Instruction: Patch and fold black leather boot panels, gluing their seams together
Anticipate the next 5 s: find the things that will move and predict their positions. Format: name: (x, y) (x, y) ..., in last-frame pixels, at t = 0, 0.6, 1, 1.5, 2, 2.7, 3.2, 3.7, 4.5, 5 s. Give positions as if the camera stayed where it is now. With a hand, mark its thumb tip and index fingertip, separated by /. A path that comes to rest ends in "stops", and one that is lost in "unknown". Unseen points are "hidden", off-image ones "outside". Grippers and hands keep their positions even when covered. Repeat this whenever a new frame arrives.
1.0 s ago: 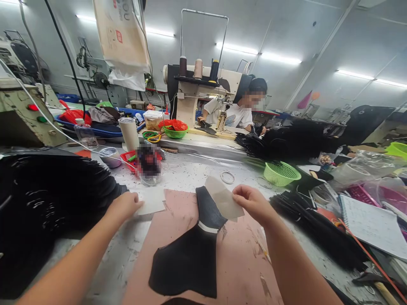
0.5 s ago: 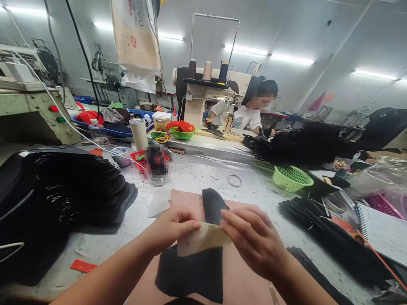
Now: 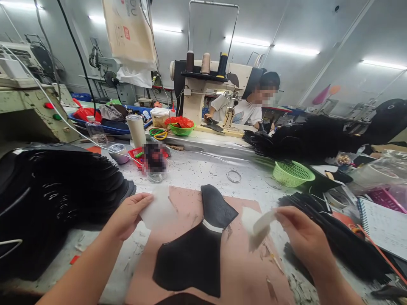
white reinforcement patch: (159, 212) (135, 222) (126, 223) stops
white reinforcement patch: hidden hidden (215, 246) (244, 219) (262, 203) stops
white reinforcement patch: (256, 225) (226, 217) (201, 235) (195, 214) (213, 231) (224, 253) (308, 224) (278, 206) hidden hidden
white reinforcement patch: hidden hidden hidden hidden hidden (201, 222) (186, 180) (177, 185) (162, 196) (165, 200)
left hand: (159, 196)/(157, 201) (144, 215)/(140, 210) (203, 215)/(197, 220) (195, 205)/(189, 211) (204, 223)/(203, 217) (188, 200)/(186, 206) (187, 175)/(188, 179) unknown
right hand: (277, 216)/(272, 217) (248, 219)/(243, 218) (235, 242)/(227, 244) (272, 199)/(269, 204) (220, 227)/(218, 231) (249, 269)/(253, 280) (317, 219)/(322, 220) (292, 215)/(290, 215) (174, 202)/(171, 202) (218, 229)/(216, 231)

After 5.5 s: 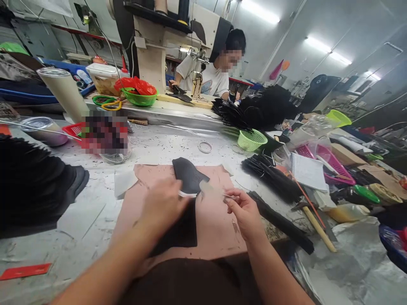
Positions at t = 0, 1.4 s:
right hand: (226, 198)/(224, 195) (221, 229)/(213, 222)

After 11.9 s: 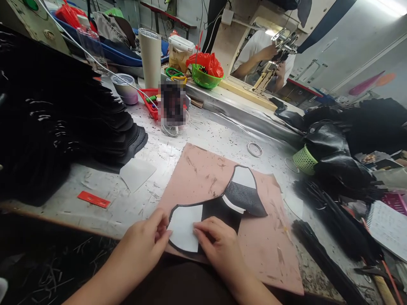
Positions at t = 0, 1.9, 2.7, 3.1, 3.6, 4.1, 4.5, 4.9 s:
white reinforcement patch: (184, 226) (188, 150) stops
slim bundle of black zippers: (324, 263) (330, 245) (331, 240) (343, 248) (341, 250) (340, 250) (344, 252) (348, 254)
left hand: (168, 229)/(165, 233) (291, 211)/(276, 206) (320, 260)/(314, 244) (324, 260)/(320, 244) (330, 268)/(327, 255) (335, 293)/(335, 271) (343, 299)/(333, 272) (347, 284)/(345, 263)
right hand: (199, 229)/(191, 228) (334, 245)/(328, 243) (347, 242)/(337, 241) (359, 269)/(355, 262) (351, 267)/(340, 261) (351, 263)/(343, 261) (349, 261)/(345, 264) (355, 263)/(352, 262)

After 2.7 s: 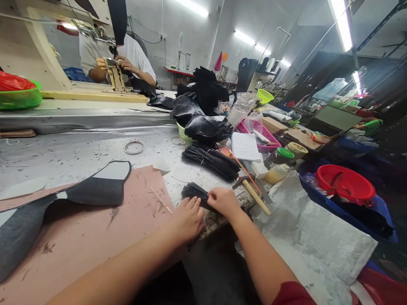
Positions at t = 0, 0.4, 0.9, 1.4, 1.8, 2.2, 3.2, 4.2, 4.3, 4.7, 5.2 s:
black zipper strip: hidden hidden hidden hidden hidden hidden (213, 187) (176, 224) (162, 238) (128, 272) (82, 298)
slim bundle of black zippers: (205, 199) (210, 200) (209, 203) (210, 204) (210, 204) (210, 204) (209, 204) (201, 221) (199, 224) (193, 237) (210, 214)
left hand: (204, 223)/(200, 211) (204, 221)/(201, 208) (208, 225)/(207, 214) (218, 241)/(216, 220) (220, 242)/(214, 223) (220, 226)/(217, 209) (220, 231)/(220, 208) unknown
right hand: (214, 191)/(212, 195) (226, 205)/(223, 202) (223, 207)/(218, 209) (223, 205)/(220, 206) (221, 204)/(220, 208) (224, 203)/(222, 203) (226, 186)/(218, 182) (215, 199)/(193, 203) (203, 204)/(178, 211) (167, 239)/(147, 249) (212, 217)/(204, 202)

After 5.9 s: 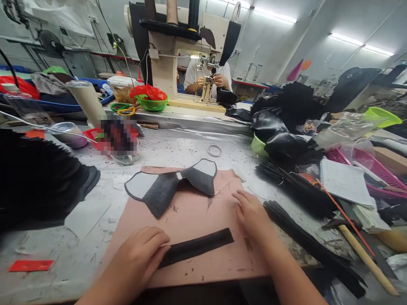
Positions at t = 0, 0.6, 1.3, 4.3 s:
black leather boot panel: (170, 185) (170, 185) (207, 129) (177, 229)
black zipper strip: (193, 247) (183, 251) (183, 251) (154, 268)
slim bundle of black zippers: (312, 246) (310, 250) (283, 240) (283, 240)
left hand: (165, 240)/(168, 242) (140, 232)/(144, 232) (187, 149)/(189, 162) (146, 295)/(146, 294)
right hand: (240, 202)/(232, 194) (274, 233)/(270, 227) (183, 264)/(162, 223) (158, 256)/(162, 248)

